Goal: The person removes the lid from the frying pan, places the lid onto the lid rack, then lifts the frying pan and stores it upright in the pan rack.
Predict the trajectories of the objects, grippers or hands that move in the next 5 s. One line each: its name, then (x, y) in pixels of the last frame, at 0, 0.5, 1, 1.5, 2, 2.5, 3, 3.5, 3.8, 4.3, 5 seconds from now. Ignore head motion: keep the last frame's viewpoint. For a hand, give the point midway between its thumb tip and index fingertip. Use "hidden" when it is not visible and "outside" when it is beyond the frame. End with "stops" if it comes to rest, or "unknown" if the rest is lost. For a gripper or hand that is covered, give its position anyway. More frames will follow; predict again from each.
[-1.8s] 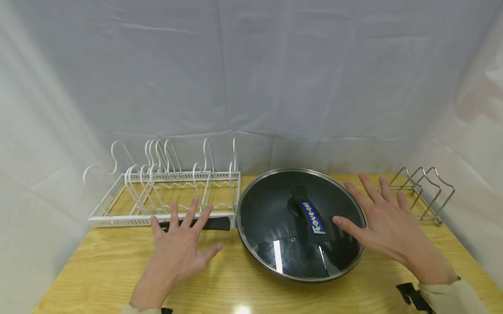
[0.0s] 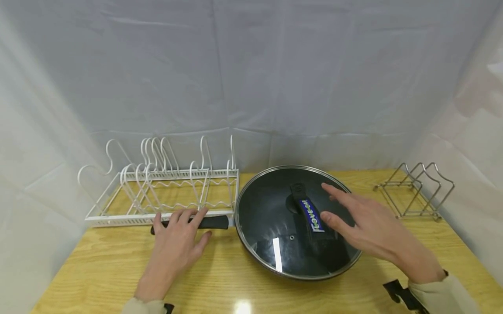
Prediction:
glass pan lid with black handle: (300, 220) (300, 220) (300, 220) (300, 220) (300, 220) (300, 220) (300, 219) (300, 219) (300, 219) (310, 208) (310, 198)
right hand: (314, 197) (308, 192) (308, 188) (300, 198) (299, 196) (297, 204) (290, 203) (288, 204) (289, 203) (291, 201) (294, 195)

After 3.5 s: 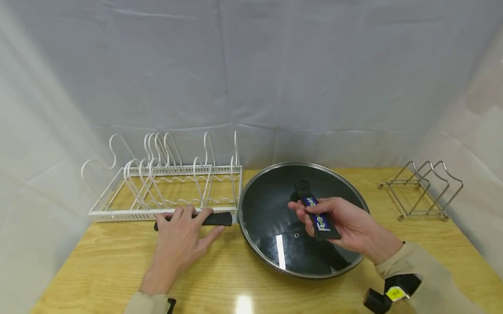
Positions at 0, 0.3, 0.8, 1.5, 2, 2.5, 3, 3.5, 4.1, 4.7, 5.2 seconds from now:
glass pan lid with black handle: (305, 217) (305, 217) (315, 206) (316, 197) (317, 195) (320, 193) (324, 191) (328, 190) (330, 189) (333, 186) (341, 182)
right hand: (292, 202) (293, 201) (295, 199) (299, 192) (300, 193) (303, 192) (306, 191) (311, 191) (313, 193) (315, 194) (318, 198)

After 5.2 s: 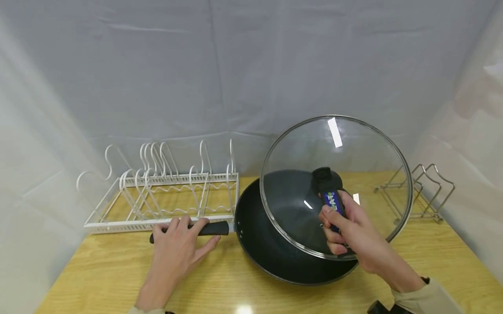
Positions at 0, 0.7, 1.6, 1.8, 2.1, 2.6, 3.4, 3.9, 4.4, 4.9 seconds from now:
glass pan lid with black handle: (336, 187) (343, 183) (358, 176) (361, 174) (364, 171) (368, 168) (380, 167) (391, 166) (401, 165) (413, 164)
right hand: (314, 203) (319, 200) (324, 197) (325, 195) (324, 194) (325, 193) (330, 190) (334, 189) (337, 190) (345, 188)

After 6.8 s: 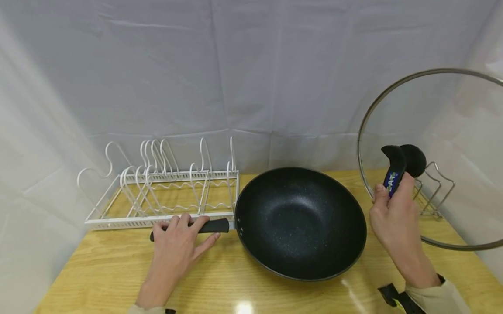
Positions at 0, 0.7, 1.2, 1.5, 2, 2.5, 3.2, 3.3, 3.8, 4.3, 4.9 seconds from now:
glass pan lid with black handle: (449, 160) (459, 156) (469, 156) (475, 156) (483, 155) (486, 155) (487, 159) (487, 159) (487, 162) (491, 168) (489, 172)
right hand: (375, 177) (388, 173) (400, 173) (406, 172) (420, 168) (432, 167) (446, 166) (445, 166) (463, 159) (458, 169) (461, 169)

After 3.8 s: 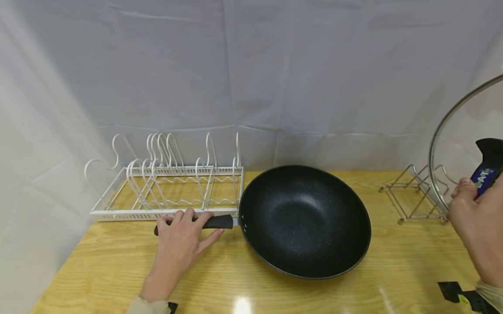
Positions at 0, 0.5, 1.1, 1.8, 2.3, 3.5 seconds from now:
glass pan lid with black handle: (501, 167) outside (502, 177) (498, 179) (492, 175) (488, 173)
left hand: (212, 220) (213, 218) (212, 219) (213, 219) (212, 220) (266, 204)
right hand: (475, 163) (469, 173) (472, 173) (452, 184) (447, 185) (436, 180)

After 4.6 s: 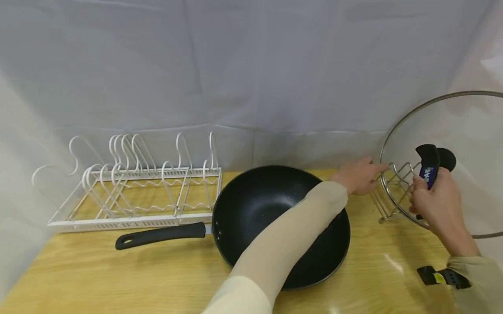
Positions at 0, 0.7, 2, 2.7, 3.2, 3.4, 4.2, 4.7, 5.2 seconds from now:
glass pan lid with black handle: (461, 164) (460, 167) (434, 164) (433, 167) (438, 170) (439, 171) (440, 171) (439, 170) (436, 168)
small steel wire lid rack: (398, 191) (397, 194) (379, 197) stops
left hand: (376, 174) (382, 178) (363, 171) (367, 169) stops
right hand: (406, 173) (405, 172) (380, 175) (375, 172) (383, 169) (383, 171) (378, 176) (382, 193) (385, 192)

